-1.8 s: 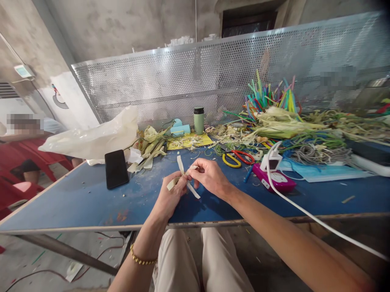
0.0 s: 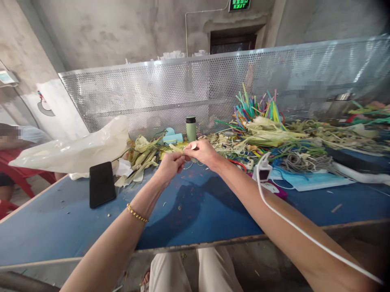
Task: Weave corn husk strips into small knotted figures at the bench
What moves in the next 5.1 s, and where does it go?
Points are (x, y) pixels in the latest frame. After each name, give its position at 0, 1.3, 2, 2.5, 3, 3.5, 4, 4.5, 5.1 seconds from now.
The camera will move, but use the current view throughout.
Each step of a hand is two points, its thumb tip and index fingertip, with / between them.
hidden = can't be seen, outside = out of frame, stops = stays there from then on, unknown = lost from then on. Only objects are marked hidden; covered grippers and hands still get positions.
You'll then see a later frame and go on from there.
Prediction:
knotted pale corn husk strips: (185, 152) (181, 159) (189, 161) (190, 164) (191, 162) (189, 161) (189, 161) (188, 161) (192, 174)
left hand: (189, 158)/(188, 164) (186, 161)/(185, 163) (193, 163)/(193, 162) (194, 165)/(192, 168) (194, 164)/(194, 162) (191, 163)/(194, 164) (191, 163)/(193, 164) (190, 163)/(191, 166) (194, 177)/(197, 181)
right hand: (182, 152)/(185, 157) (184, 155)/(186, 157) (186, 153)/(191, 157) (188, 153)/(193, 160) (189, 151)/(194, 158) (186, 155)/(194, 160) (186, 153)/(192, 162) (188, 153)/(193, 159) (183, 162)/(184, 166)

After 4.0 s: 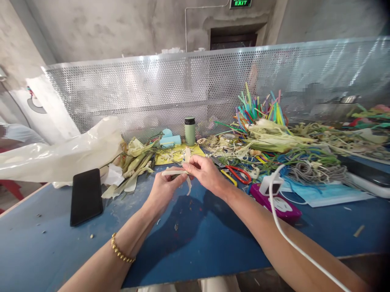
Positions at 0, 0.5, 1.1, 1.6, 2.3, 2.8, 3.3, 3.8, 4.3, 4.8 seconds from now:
knotted pale corn husk strips: (186, 172) (186, 172) (191, 188) (186, 177) (179, 171) (178, 169) (179, 167) (177, 167) stops
left hand: (190, 175)/(191, 175) (188, 174)/(189, 177) (192, 192)/(196, 196) (186, 180)/(188, 181) (183, 172)/(181, 179) (180, 167)/(177, 178) (183, 169)/(179, 177) (178, 169)/(176, 176) (181, 168)/(176, 177) (179, 171)/(176, 174)
right hand: (183, 162)/(190, 172) (186, 162)/(191, 169) (180, 174)/(181, 178) (184, 167)/(185, 168) (179, 172)/(181, 176) (181, 171)/(179, 173) (188, 163)/(184, 167) (183, 168)/(180, 172) (184, 170)/(182, 176) (179, 178)/(180, 183)

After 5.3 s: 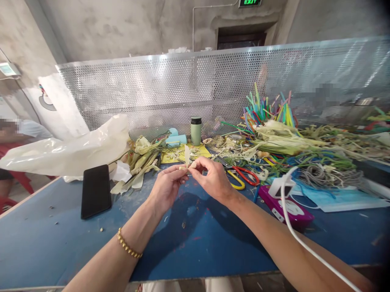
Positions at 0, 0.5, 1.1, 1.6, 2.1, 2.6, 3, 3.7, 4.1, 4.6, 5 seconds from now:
knotted pale corn husk strips: (187, 166) (190, 167) (190, 169) (184, 166) (187, 169) (184, 167) (185, 170) (188, 171) (188, 172) (188, 175) (186, 175)
left hand: (189, 171)/(189, 169) (192, 172)/(193, 169) (192, 171)/(191, 174) (186, 167)/(184, 168) (190, 169)/(188, 172) (185, 165)/(184, 168) (186, 170)/(184, 172) (190, 175)/(188, 177) (191, 176)/(189, 179) (192, 178)/(186, 184) (193, 179)/(186, 185)
right hand: (191, 169)/(192, 173) (191, 166)/(196, 171) (194, 163)/(199, 170) (190, 169)/(193, 175) (189, 172)/(192, 179) (196, 165)/(191, 167) (190, 173)/(184, 176) (188, 171)/(192, 176) stops

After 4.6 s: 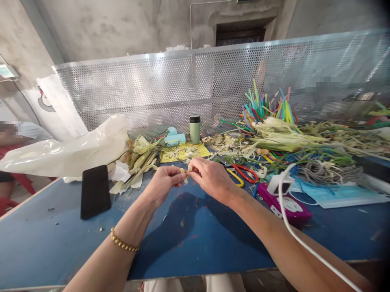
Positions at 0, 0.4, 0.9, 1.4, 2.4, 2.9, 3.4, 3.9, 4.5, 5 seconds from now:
knotted pale corn husk strips: (186, 174) (185, 173) (188, 177) (188, 173) (184, 168) (185, 166) (186, 166) (188, 166) (188, 169) (188, 175)
left hand: (191, 176)/(184, 183) (191, 178)/(185, 184) (194, 184)/(188, 179) (193, 180)/(190, 176) (186, 170)/(184, 171) (186, 168)/(183, 168) (189, 169)/(186, 170) (192, 170)/(190, 171) (194, 173)/(191, 172) (196, 179)/(194, 180)
right hand: (189, 172)/(192, 174) (189, 171)/(191, 175) (192, 179)/(194, 183) (191, 177)/(195, 181) (189, 164)/(184, 164) (191, 159)/(186, 158) (188, 163)/(188, 167) (195, 166)/(195, 170) (189, 165)/(191, 171) (188, 172)/(189, 174)

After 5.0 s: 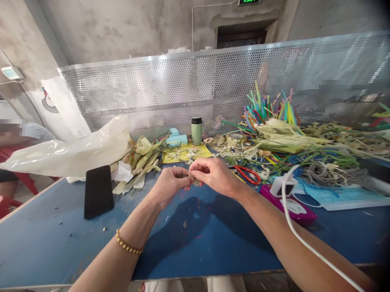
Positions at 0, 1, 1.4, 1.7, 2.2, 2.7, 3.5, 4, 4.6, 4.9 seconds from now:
knotted pale corn husk strips: (190, 176) (195, 181) (193, 176) (192, 174) (191, 172) (190, 173) (190, 174) (196, 183) (194, 176) (192, 174)
left hand: (199, 180)/(196, 181) (200, 176)/(199, 181) (196, 172)/(196, 177) (195, 171)/(195, 176) (195, 170)/(192, 174) (193, 169)/(190, 175) (191, 169)/(188, 175) (197, 180)/(198, 184) (197, 175)/(191, 183) (196, 175)/(191, 183)
right hand: (191, 173)/(191, 175) (192, 164)/(191, 170) (196, 169)/(197, 173) (195, 164)/(196, 169) (189, 170)/(197, 173) (189, 171)/(196, 172) (190, 170)/(194, 172) (193, 179)/(196, 180) (191, 170)/(196, 176) (193, 175)/(196, 179)

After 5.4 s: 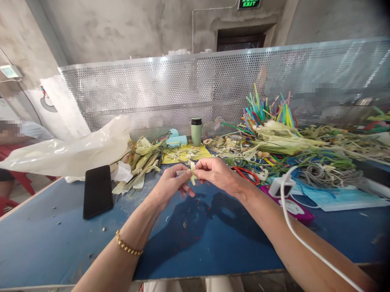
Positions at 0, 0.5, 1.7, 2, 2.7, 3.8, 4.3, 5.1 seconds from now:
knotted pale corn husk strips: (193, 173) (193, 176) (189, 166) (187, 165) (186, 165) (185, 165) (189, 169) (189, 171)
left hand: (198, 172)/(193, 178) (197, 174)/(192, 181) (194, 168)/(195, 176) (192, 169)/(192, 177) (192, 168)/(190, 175) (190, 165)/(187, 174) (195, 168)/(191, 178) (194, 170)/(191, 181)
right hand: (194, 173)/(196, 177) (191, 170)/(196, 175) (194, 170)/(198, 177) (193, 171)/(197, 177) (192, 172)/(195, 178) (189, 170)/(195, 178) (192, 165)/(196, 171) (194, 165)/(197, 172)

